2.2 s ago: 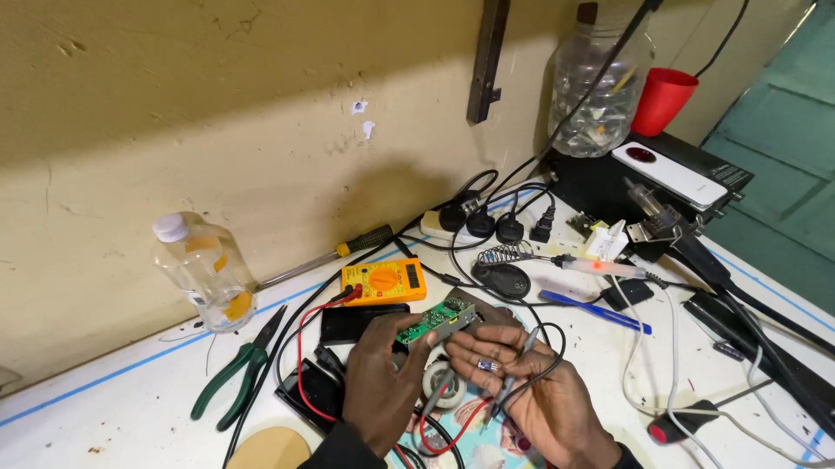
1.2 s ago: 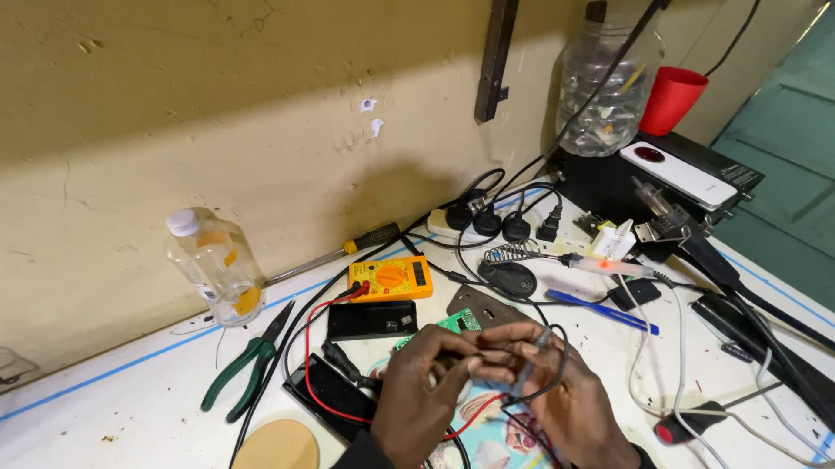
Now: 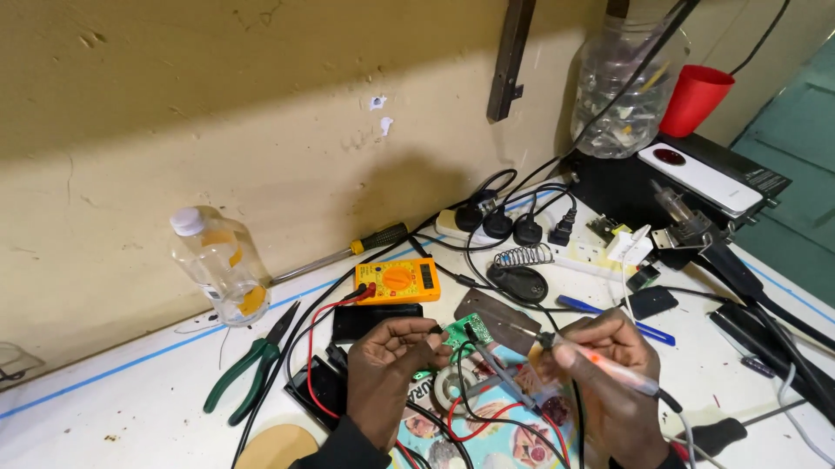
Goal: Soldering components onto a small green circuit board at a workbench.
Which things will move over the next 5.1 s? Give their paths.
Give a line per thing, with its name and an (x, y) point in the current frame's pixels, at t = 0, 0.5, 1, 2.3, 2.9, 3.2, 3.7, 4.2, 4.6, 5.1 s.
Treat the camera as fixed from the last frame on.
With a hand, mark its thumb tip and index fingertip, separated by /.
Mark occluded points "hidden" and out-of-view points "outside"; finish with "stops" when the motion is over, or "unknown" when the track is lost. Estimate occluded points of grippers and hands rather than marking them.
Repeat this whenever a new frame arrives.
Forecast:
soldering iron with glowing orange handle: (594, 360) (561, 365) (560, 364) (560, 366) (568, 365) (563, 368) (617, 335) (628, 272) (632, 275) (621, 272)
left hand: (438, 337)/(434, 324) (425, 331)/(426, 324) (426, 331)/(426, 324) (429, 331)/(426, 326) (430, 336)/(422, 315) (431, 335)/(423, 315) (430, 333)/(427, 308) (430, 333)/(425, 323) (447, 344)/(435, 329) (445, 343)/(442, 327)
right hand: (559, 356)/(576, 343) (534, 364)/(539, 345) (533, 367)/(538, 342) (532, 366)/(538, 345) (538, 364)/(546, 345) (533, 368)/(539, 349) (585, 321)/(604, 310) (601, 263)/(601, 266) (618, 262)/(600, 285) (589, 291)/(562, 287)

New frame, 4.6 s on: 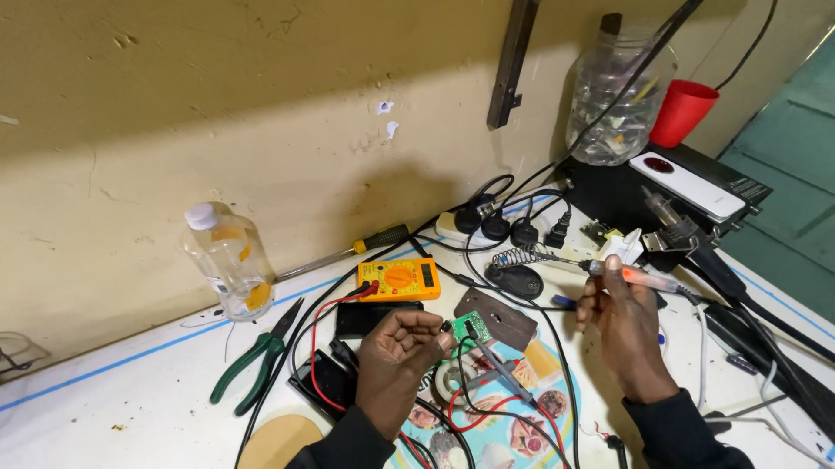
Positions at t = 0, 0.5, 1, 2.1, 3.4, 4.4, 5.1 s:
soldering iron with glowing orange handle: (625, 274) (614, 271) (614, 271) (614, 271) (625, 313) (528, 354) (568, 328)
solder wire spool: (455, 382) (455, 382) (455, 382) (455, 382) (459, 377) (441, 364) (426, 360)
grey multimeter probe with black lead: (504, 370) (504, 370) (507, 373) (545, 411) stops
left hand: (449, 338)/(438, 324) (449, 336)/(445, 322) (481, 371)/(482, 334) (435, 373)/(430, 320) (466, 373)/(464, 345) (466, 356)/(468, 352) (438, 362)/(445, 368)
right hand: (612, 261)/(595, 283) (585, 288)/(559, 285) (522, 337)/(516, 329) (542, 334)/(541, 332) (607, 305)/(609, 285) (483, 381)/(487, 337) (526, 339)/(532, 307)

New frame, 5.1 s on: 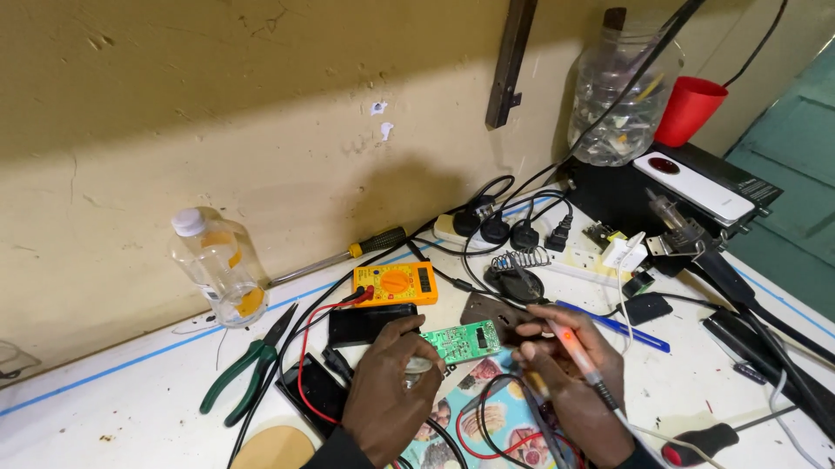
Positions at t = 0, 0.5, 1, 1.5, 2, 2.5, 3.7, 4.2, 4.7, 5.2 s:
green circuit board with metal shield: (459, 344) (459, 359) (462, 375) (480, 364) (483, 352) (494, 348) (496, 335) (561, 314) (554, 318) (528, 330)
soldering iron with glowing orange handle: (566, 337) (526, 351) (506, 377) (539, 368) (555, 351) (555, 365) (554, 350) (601, 344) (600, 347) (572, 340)
solder wire spool: (419, 370) (408, 368) (414, 372) (416, 387) (403, 364) (411, 380) (419, 386) (418, 399) (417, 395) (416, 392)
left hand: (431, 372)/(439, 377) (430, 356)/(430, 364) (438, 349)/(439, 357) (438, 349)/(434, 355) (442, 356)/(421, 354) (440, 358)/(423, 356) (440, 364)/(433, 365) (446, 370)/(434, 370) (443, 362)/(438, 367) (438, 358)/(438, 365)
right hand: (522, 349)/(530, 315) (488, 360)/(493, 318) (456, 387)/(467, 339) (482, 392)/(514, 335) (503, 387)/(529, 316) (490, 377)/(522, 331) (495, 364)/(523, 319) (591, 328)/(553, 301) (588, 333)/(553, 305) (544, 355)/(544, 317)

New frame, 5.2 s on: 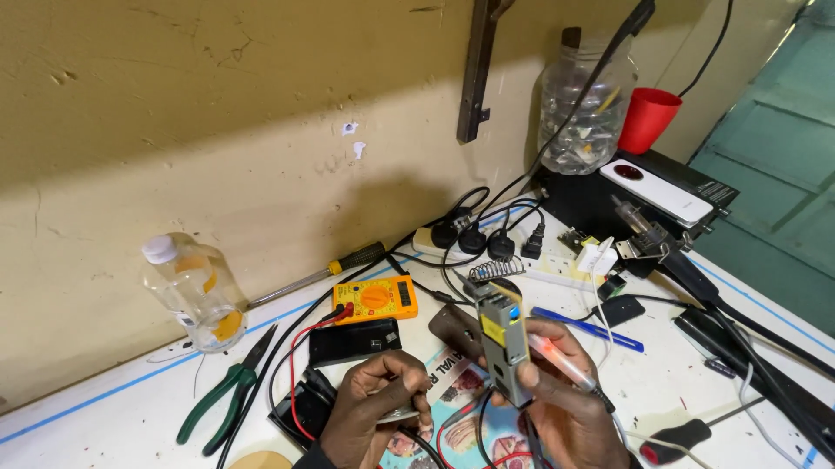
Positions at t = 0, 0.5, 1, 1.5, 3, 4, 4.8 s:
green circuit board with metal shield: (504, 344) (476, 366) (468, 349) (492, 374) (480, 367) (507, 348) (518, 346)
soldering iron with glowing orange handle: (549, 350) (539, 375) (539, 349) (554, 363) (544, 355) (545, 348) (568, 351)
solder wire spool: (398, 412) (407, 417) (403, 406) (420, 426) (421, 421) (434, 423) (417, 415)
left hand: (419, 375)/(420, 382) (432, 371)/(442, 357) (446, 392)/(436, 367) (470, 401)/(472, 399) (470, 402)/(443, 354) (451, 388)/(451, 402) (453, 407)/(457, 386)
right hand: (521, 367)/(521, 329) (478, 388)/(490, 338) (483, 371)/(509, 319) (524, 374)/(506, 309) (505, 369)/(514, 316) (508, 352)/(517, 316) (507, 362)/(536, 315)

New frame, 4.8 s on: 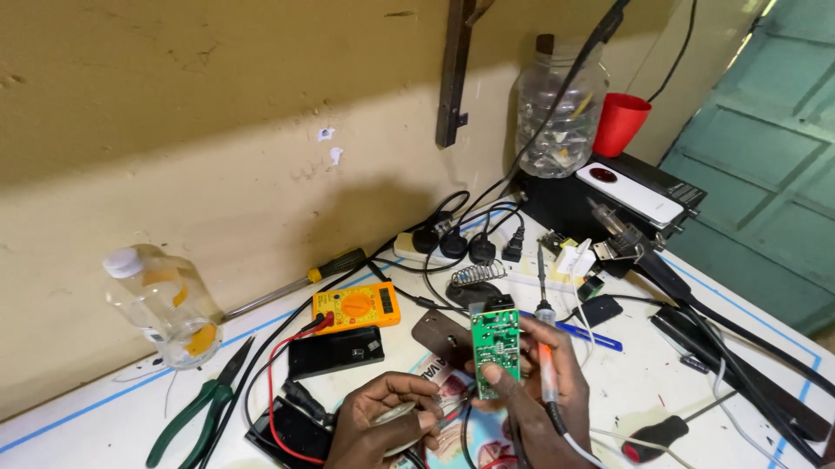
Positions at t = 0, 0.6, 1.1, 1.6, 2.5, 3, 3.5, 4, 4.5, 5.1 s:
green circuit board with metal shield: (497, 352) (480, 336) (453, 365) (455, 362) (507, 334) (496, 339) (484, 345) (468, 356) (455, 365) (452, 369)
soldering iron with glowing orange handle: (547, 356) (535, 358) (513, 372) (516, 366) (555, 346) (554, 352) (545, 361) (527, 367) (515, 376) (510, 378)
solder wire spool: (398, 426) (393, 425) (387, 425) (388, 426) (397, 423) (397, 420) (396, 417) (396, 414) (378, 412) (377, 418)
left hand: (434, 417)/(439, 394) (430, 398)/(430, 398) (402, 382)/(402, 381) (406, 385)/(405, 384) (409, 387)/(412, 391) unknown
right hand: (486, 369)/(515, 320) (467, 385)/(499, 322) (458, 403)/(467, 351) (456, 395)/(472, 340) (539, 344)/(519, 324) (532, 352)/(512, 331) (498, 370)/(502, 336) (466, 386)/(487, 342) (454, 396)/(471, 347) (450, 396)/(470, 347)

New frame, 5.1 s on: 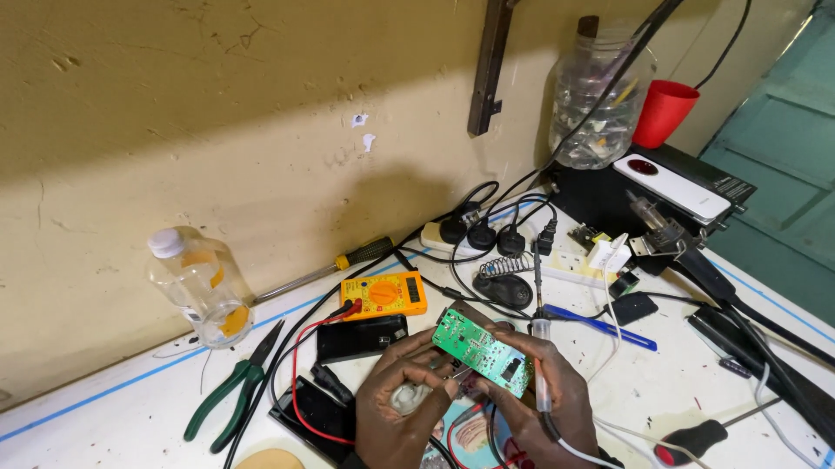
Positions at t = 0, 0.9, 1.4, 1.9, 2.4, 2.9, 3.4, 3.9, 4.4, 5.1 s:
green circuit board with metal shield: (483, 353) (489, 358) (487, 361) (485, 361) (485, 361) (477, 362) (481, 355) (483, 352) (503, 359) (494, 350)
soldering iron with glowing orange handle: (541, 365) (564, 354) (561, 355) (558, 358) (557, 356) (556, 362) (558, 358) (567, 352) (590, 350) (579, 344)
solder wire spool: (408, 397) (409, 404) (410, 405) (412, 403) (409, 402) (391, 385) (376, 376) (394, 392) (389, 397) (396, 379)
left hand: (453, 380)/(447, 388) (454, 382)/(448, 390) (454, 381)/(449, 392) (454, 379)/(445, 393) (454, 380)/(444, 392) (438, 360)/(434, 371) (426, 345)/(419, 356) (419, 340)/(416, 350) (418, 353)/(432, 343) (448, 367)/(439, 340)
right hand: (480, 380)/(501, 333) (494, 382)/(521, 326) (496, 384)/(518, 328) (490, 383)/(512, 330) (491, 383)/(514, 329) (514, 365)/(505, 351) (514, 384)/(509, 341) (529, 352)/(520, 321) (560, 350)/(550, 321) (537, 364)/(536, 308)

